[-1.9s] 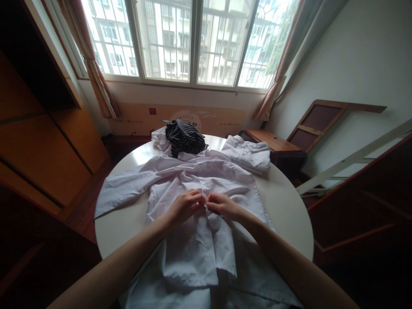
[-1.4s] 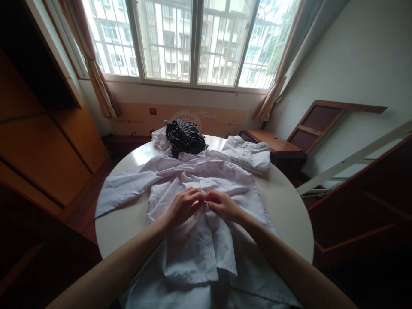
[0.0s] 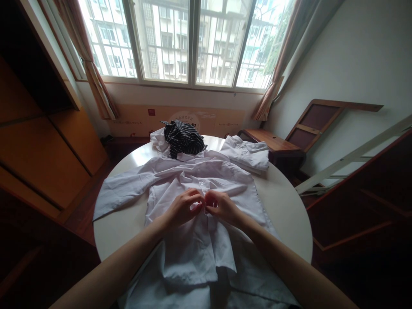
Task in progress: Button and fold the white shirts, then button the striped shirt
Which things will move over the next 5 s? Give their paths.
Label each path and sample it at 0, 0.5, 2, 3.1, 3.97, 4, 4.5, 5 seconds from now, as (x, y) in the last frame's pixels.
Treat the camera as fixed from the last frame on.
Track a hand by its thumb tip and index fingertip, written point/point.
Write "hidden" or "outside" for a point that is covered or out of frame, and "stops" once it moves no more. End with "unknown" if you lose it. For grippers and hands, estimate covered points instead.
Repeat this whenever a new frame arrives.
white long-sleeved shirt: (202, 215) (201, 215) (199, 213) (194, 220) (200, 220) (200, 220) (200, 232) (232, 230)
left hand: (201, 205)/(205, 206) (200, 204)/(204, 205) (220, 249)/(224, 250) (134, 196)/(125, 199) (208, 263)/(207, 259) (210, 268)/(208, 261) (164, 185)/(176, 170) (181, 197)/(185, 199)
right hand: (205, 208)/(205, 206) (204, 208)/(206, 204) (203, 202)/(208, 201) (210, 216)/(209, 217) (197, 193)/(198, 186) (196, 200)/(197, 189) (213, 234)/(209, 239) (259, 182)/(255, 186)

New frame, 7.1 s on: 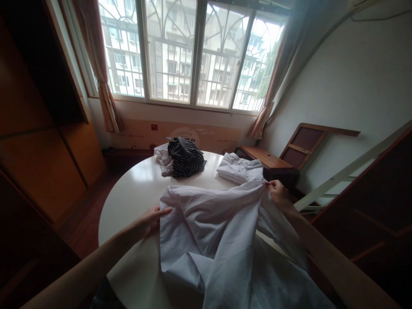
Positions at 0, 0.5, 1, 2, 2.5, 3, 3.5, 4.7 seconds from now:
white long-sleeved shirt: (222, 240) (218, 236) (217, 225) (221, 227) (216, 230) (216, 234) (191, 245) (195, 239)
left hand: (173, 210)/(174, 210) (133, 187)/(136, 187) (149, 184)/(144, 184) (156, 173)/(156, 173) (161, 199)/(162, 197) (159, 205)/(165, 199) (144, 195)/(148, 202) (145, 191)/(142, 183)

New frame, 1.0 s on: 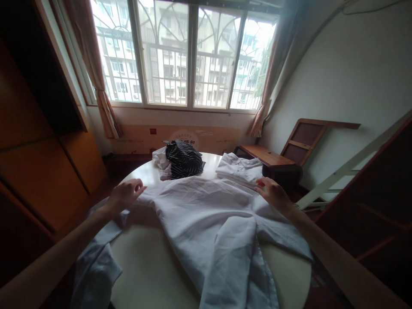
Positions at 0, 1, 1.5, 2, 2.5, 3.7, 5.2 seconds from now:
white long-sleeved shirt: (216, 227) (218, 229) (214, 232) (213, 237) (189, 250) (194, 243) (195, 240)
left hand: (145, 189)/(140, 190) (151, 178)/(152, 178) (157, 204)/(159, 201) (155, 210)/(162, 204) (140, 200)/(145, 207) (141, 196)/(139, 188) (164, 189)/(162, 188)
right hand: (256, 188)/(256, 186) (271, 187)/(269, 190) (246, 199)/(244, 203) (252, 203)/(246, 193) (251, 215)/(248, 208) (251, 210)/(253, 205) (232, 183)/(232, 185)

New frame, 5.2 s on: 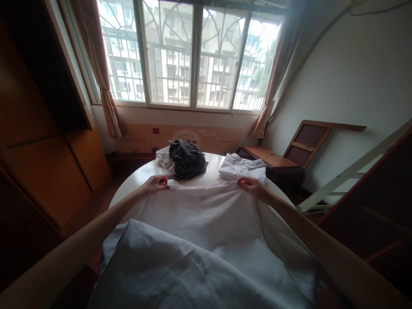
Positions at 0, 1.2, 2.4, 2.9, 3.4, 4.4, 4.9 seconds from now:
left hand: (169, 189)/(167, 188) (167, 194)/(165, 183) (148, 223)/(147, 229) (142, 212)/(145, 218) (145, 205)/(148, 206) (132, 199)/(131, 196) (160, 190)/(161, 183)
right hand: (237, 184)/(237, 186) (225, 203)/(226, 189) (260, 250)/(249, 244) (264, 227)/(258, 230) (263, 223)/(267, 219) (277, 216)/(275, 217) (237, 191)/(232, 184)

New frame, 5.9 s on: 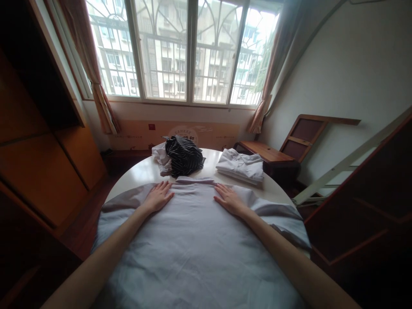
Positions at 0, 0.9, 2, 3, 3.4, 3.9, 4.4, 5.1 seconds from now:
left hand: (173, 194)/(172, 184) (152, 186)/(153, 183) (140, 198)/(141, 190) (117, 217)/(121, 210) (115, 191)/(112, 183) (161, 216)/(172, 224) (149, 213)/(152, 203) (134, 210)/(139, 205)
right hand: (215, 198)/(215, 188) (238, 189)/(236, 185) (211, 198)/(210, 190) stops

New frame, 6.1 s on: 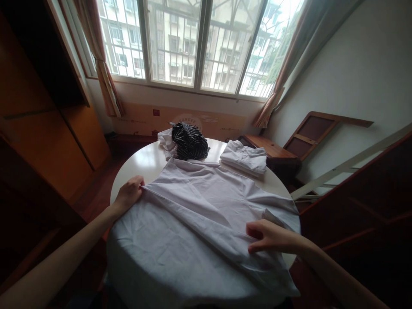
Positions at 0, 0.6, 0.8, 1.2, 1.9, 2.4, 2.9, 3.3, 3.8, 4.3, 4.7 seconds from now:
white long-sleeved shirt: (196, 225) (199, 222) (200, 217) (201, 212) (197, 218) (197, 218) (197, 218) (198, 218) (197, 219) (198, 219) (195, 216)
left hand: (141, 188)/(142, 188) (145, 179)/(149, 178) (162, 166)/(161, 170) (169, 160)/(168, 161) (157, 179)/(158, 176) (153, 180)/(148, 187) (159, 176)/(151, 184) (161, 173)/(157, 178) (156, 178)/(150, 183) (145, 186)/(150, 182) (141, 186)/(144, 185)
right hand: (249, 248)/(255, 241) (255, 198)/(254, 194) (247, 184)/(248, 182) (244, 179)/(244, 180) (214, 204)/(210, 193) (214, 214)/(220, 214) (218, 220)/(221, 220) (219, 227)/(231, 224) (220, 225)/(229, 224) (217, 211)/(221, 212) (184, 173)/(184, 172)

